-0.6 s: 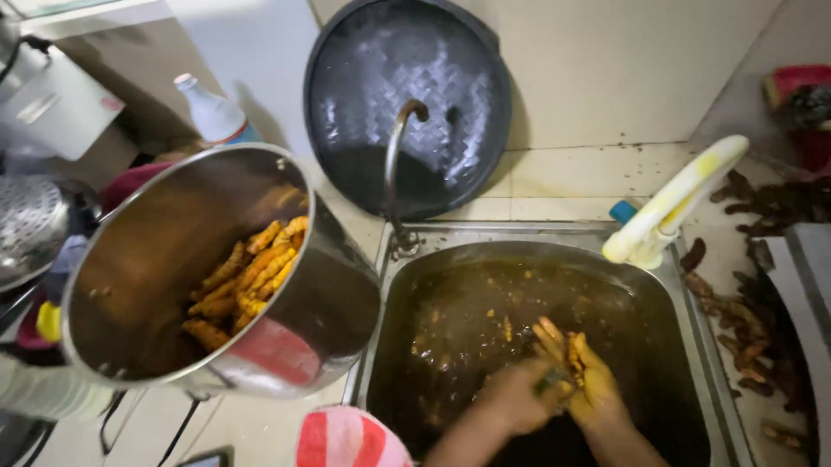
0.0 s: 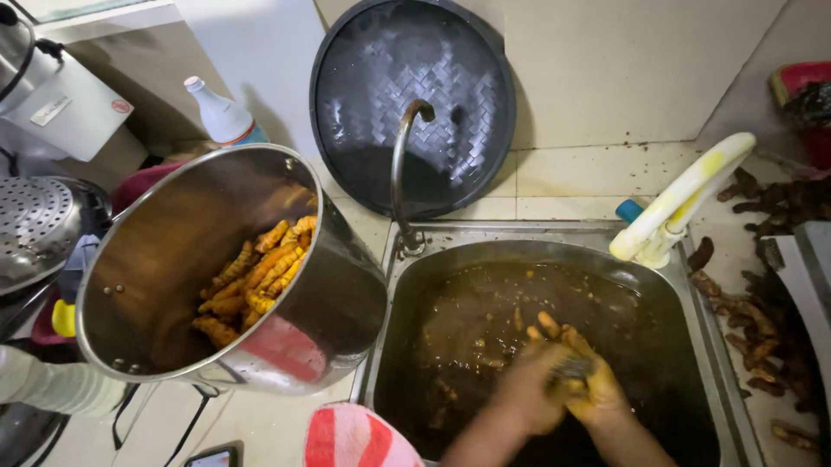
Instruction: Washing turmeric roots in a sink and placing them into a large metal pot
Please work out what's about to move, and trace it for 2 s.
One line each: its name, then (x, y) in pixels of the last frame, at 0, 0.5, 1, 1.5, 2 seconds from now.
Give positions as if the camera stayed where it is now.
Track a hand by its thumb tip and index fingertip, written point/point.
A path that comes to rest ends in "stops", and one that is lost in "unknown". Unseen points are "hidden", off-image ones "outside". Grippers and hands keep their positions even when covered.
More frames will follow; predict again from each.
steel wool scrubber: (571, 370) (576, 369) (556, 370) (533, 351) (593, 384)
turmeric root: (570, 342) (566, 333) (573, 350) (579, 348) (590, 342)
left hand: (564, 379)/(568, 352) (567, 383)/(576, 354) (542, 384)/(551, 356) (534, 366)/(539, 340) (575, 389)/(600, 361)
right hand: (572, 333)/(556, 327) (578, 329)/(565, 325) (583, 330)/(571, 319) (593, 320)/(573, 310) (602, 321)/(579, 317)

